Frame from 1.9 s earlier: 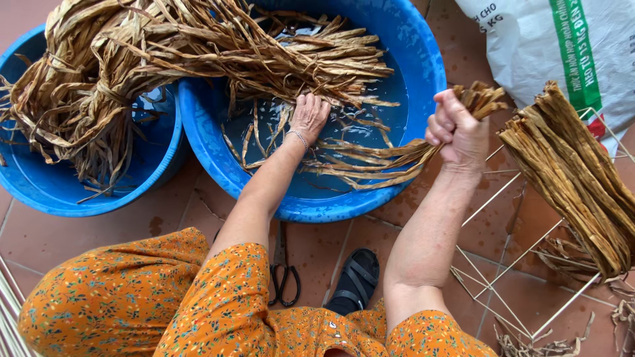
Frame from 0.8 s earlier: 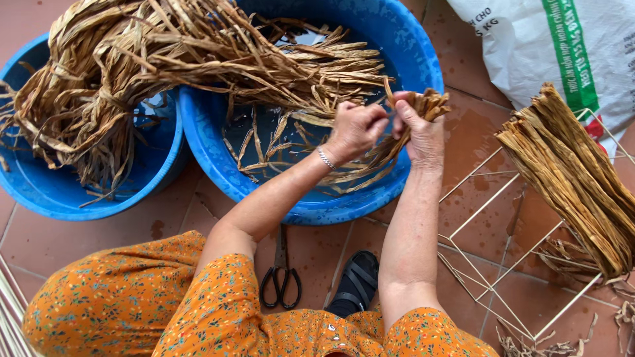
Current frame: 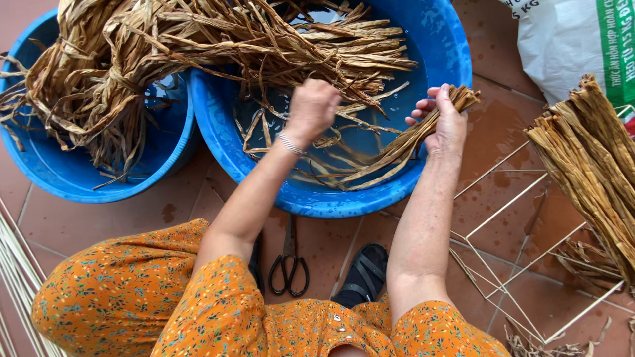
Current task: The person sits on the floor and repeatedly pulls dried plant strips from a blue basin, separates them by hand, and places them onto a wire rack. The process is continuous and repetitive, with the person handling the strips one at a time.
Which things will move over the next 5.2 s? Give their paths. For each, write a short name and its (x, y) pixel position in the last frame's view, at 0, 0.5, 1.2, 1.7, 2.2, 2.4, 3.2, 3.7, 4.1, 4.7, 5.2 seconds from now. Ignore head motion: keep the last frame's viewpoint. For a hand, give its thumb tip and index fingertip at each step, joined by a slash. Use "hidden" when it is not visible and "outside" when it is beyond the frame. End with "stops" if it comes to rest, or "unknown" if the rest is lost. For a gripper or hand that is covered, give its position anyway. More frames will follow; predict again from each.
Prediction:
bunch of dried plant strips: (407, 144) (402, 155) (391, 141) (387, 141) (391, 137) (399, 126) (443, 112) (463, 112) (426, 144) (411, 147) (396, 138)
left hand: (332, 96)/(330, 93) (361, 109)/(362, 112) (365, 117)/(372, 118) (381, 103)/(388, 109) (402, 96)/(401, 109) (409, 99)/(408, 115) (356, 152)/(350, 159) (315, 121)/(318, 122) (295, 111)/(284, 98) (365, 101)/(364, 101) (393, 93)/(397, 98)
right hand: (447, 84)/(432, 93) (420, 97)/(417, 104) (417, 84)/(412, 80) (398, 86)/(400, 80) (423, 70)/(409, 75) (460, 61)/(446, 66) (591, 53)/(572, 55) (603, 54)/(592, 48) (413, 94)/(408, 92) (408, 88)/(406, 91) (407, 76)/(401, 77)

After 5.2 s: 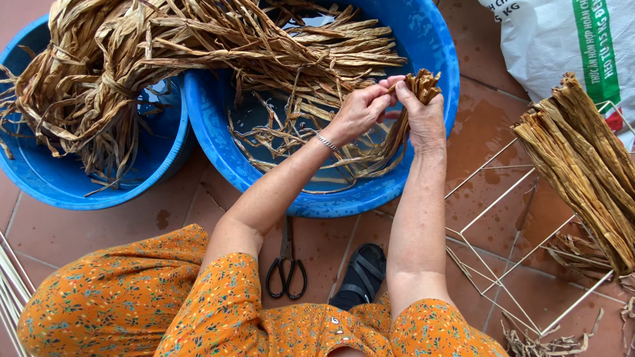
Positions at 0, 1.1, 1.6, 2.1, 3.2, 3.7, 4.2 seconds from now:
bunch of dried plant strips: (391, 144) (439, 118) (435, 118) (385, 136) (411, 125) (426, 121) (441, 137)
left hand: (388, 98)/(391, 104) (319, 122)/(320, 126) (340, 137)/(337, 132) (364, 99)/(367, 101) (354, 143)/(351, 157) (314, 142)/(310, 155) (269, 143)/(269, 141)
right hand: (401, 82)/(396, 83) (555, 80)/(540, 77) (500, 60)/(491, 61) (380, 78)/(374, 79) (496, 74)/(482, 78) (544, 85)/(528, 88) (520, 80)/(508, 89)

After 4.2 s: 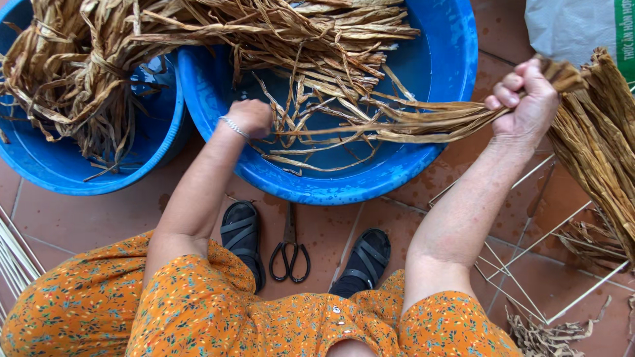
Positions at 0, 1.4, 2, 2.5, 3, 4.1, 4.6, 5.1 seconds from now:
bunch of dried plant strips: (451, 120) (385, 124) (405, 110) (447, 119) (447, 118) (393, 125) (393, 106) (414, 104)
left hand: (268, 125)/(269, 122) (381, 84)/(384, 98) (355, 118)/(351, 133) (318, 124)/(320, 128) (314, 133)/(313, 130) (399, 74)/(400, 75) (386, 96)/(382, 106) (379, 134)/(376, 136)
right hand: (544, 57)/(529, 67) (419, 50)/(420, 55) (500, 49)/(489, 61) (531, 63)/(512, 71) (528, 57)/(512, 70) (411, 55)/(408, 53) (443, 45)/(432, 49) (527, 42)/(511, 48)

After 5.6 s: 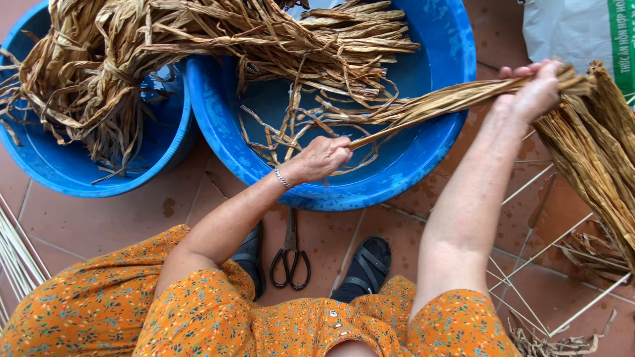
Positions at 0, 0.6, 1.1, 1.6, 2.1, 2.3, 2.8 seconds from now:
bunch of dried plant strips: (437, 104) (452, 104) (431, 127) (424, 118) (452, 117) (405, 117) (364, 130)
left hand: (349, 158)/(337, 159) (296, 145)/(301, 144) (380, 149)/(378, 98) (374, 151)/(371, 141) (266, 137)/(266, 118) (311, 147)/(314, 106) (305, 142)/(316, 116)
right hand: (565, 59)/(549, 62) (585, 41)/(564, 54) (479, 62)/(471, 70) (562, 53)/(535, 62) unknown

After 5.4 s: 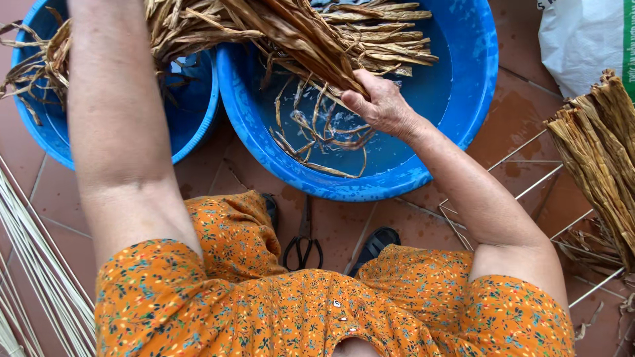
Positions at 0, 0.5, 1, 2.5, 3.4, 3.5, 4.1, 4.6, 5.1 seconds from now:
bunch of dried plant strips: (303, 40) (283, 41) (276, 35) outside (595, 204) (603, 204) (595, 203) (603, 169) (603, 169)
right hand: (342, 96)/(346, 82) (342, 87)/(345, 102) (398, 92)/(403, 108) (592, 269)/(595, 237) (620, 272)/outside (606, 258)/(634, 246) (583, 207)/(582, 215) (614, 222)/(617, 225) (577, 141)/(573, 142)

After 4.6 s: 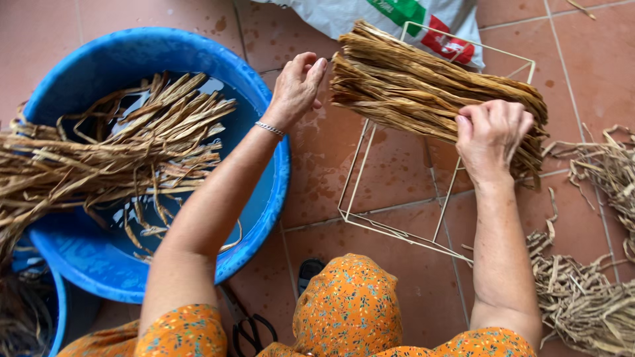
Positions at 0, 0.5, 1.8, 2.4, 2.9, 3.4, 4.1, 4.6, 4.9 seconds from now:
few thin dried plant strips: hidden hidden (220, 151) (266, 142) (288, 165) (257, 173) (208, 187) (208, 172) (221, 165)
left hand: (323, 65)/(315, 57) (204, 148)/(204, 148) (214, 154)/(221, 160) (246, 155)/(251, 164) (224, 203)/(226, 208) (181, 204)/(187, 204) (195, 188)/(203, 182) (203, 162)/(215, 173) (206, 176)/(216, 188)
right hand: (463, 117)/(464, 119) (349, 90)/(345, 93) (251, 142)/(258, 134) (309, 87)/(294, 95) (409, 62)/(391, 66) unknown

